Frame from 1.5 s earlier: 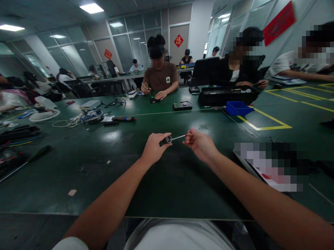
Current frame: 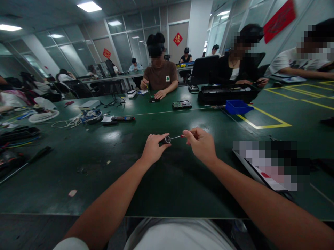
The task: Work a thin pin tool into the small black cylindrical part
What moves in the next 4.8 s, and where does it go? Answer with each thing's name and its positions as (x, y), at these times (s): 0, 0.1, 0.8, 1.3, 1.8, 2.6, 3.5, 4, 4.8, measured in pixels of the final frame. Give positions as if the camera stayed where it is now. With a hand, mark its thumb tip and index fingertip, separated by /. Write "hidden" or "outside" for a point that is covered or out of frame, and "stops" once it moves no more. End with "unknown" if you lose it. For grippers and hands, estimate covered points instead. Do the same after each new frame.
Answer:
right hand: (184, 131)/(185, 136) (185, 132)/(184, 135) (186, 131)/(183, 128) (189, 127)/(188, 134) (189, 128)/(186, 132) stops

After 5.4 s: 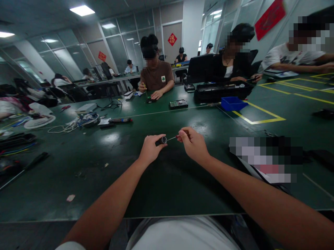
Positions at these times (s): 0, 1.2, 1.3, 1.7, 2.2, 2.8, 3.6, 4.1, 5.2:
small black cylindrical part: (161, 141) (163, 143) (163, 142) (162, 141) (161, 140) (162, 141) (162, 141) (162, 139) (157, 147)
thin pin tool with red handle: (177, 136) (179, 136) (179, 136) (178, 133) (180, 133) (179, 133) (178, 136) (178, 133) (182, 130)
small silver disc: hidden hidden hidden hidden hidden hidden (165, 140) (164, 138) (168, 164)
left hand: (166, 145)/(166, 135) (168, 146)/(168, 137) (168, 146)/(168, 137) (167, 145)/(167, 136) (166, 144)/(166, 135) (167, 145)/(167, 135) (167, 145)/(167, 137) (167, 142)/(166, 134) (167, 151)/(164, 151)
right hand: (180, 131)/(179, 133) (184, 128)/(180, 133) (185, 129)/(179, 130) (183, 128)/(181, 127) (187, 124)/(185, 129) (183, 127)/(182, 130) (183, 130)/(178, 133) (183, 128)/(182, 130) (191, 122)/(188, 125)

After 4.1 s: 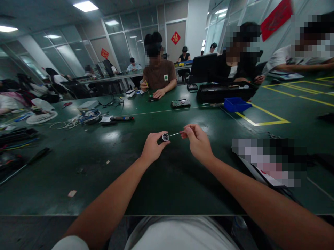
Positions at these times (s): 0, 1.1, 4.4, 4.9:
small black cylindrical part: (163, 138) (158, 146) hidden hidden
small silver disc: (165, 138) (169, 163) hidden hidden
left hand: (168, 142)/(168, 133) (169, 150)/(166, 150) unknown
right hand: (186, 127)/(185, 129) (194, 122)/(191, 125) (186, 127)/(184, 130) (186, 127)/(184, 130)

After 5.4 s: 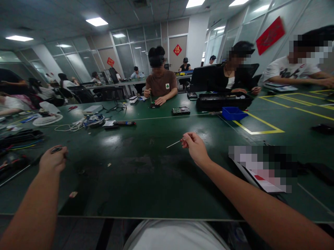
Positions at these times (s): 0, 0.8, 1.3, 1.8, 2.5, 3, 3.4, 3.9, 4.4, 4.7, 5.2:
small black cylindrical part: (56, 150) (164, 147) (163, 146) (163, 146) stops
left hand: (67, 147)/(64, 146) (169, 151)/(169, 144) (167, 150)/(168, 142) (167, 150)/(168, 141) (168, 151)/(169, 143) stops
right hand: (184, 134)/(183, 137) (186, 132)/(185, 133) (185, 134)/(184, 136) (182, 135)/(181, 140) (184, 136)/(181, 133) (182, 141)/(177, 137) (183, 137)/(182, 136) (186, 132)/(185, 135) (183, 136)/(181, 139) (189, 133)/(187, 135) (184, 136)/(183, 138)

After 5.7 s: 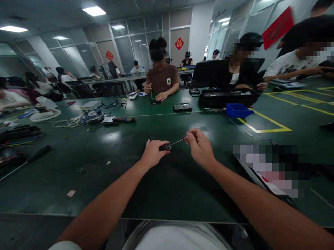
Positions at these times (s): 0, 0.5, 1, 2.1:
small black cylindrical part: (164, 147) (164, 146) (158, 141) (159, 143)
left hand: (169, 151)/(170, 143) (168, 149)/(168, 143) (164, 141)/(163, 139) (164, 144)/(162, 143)

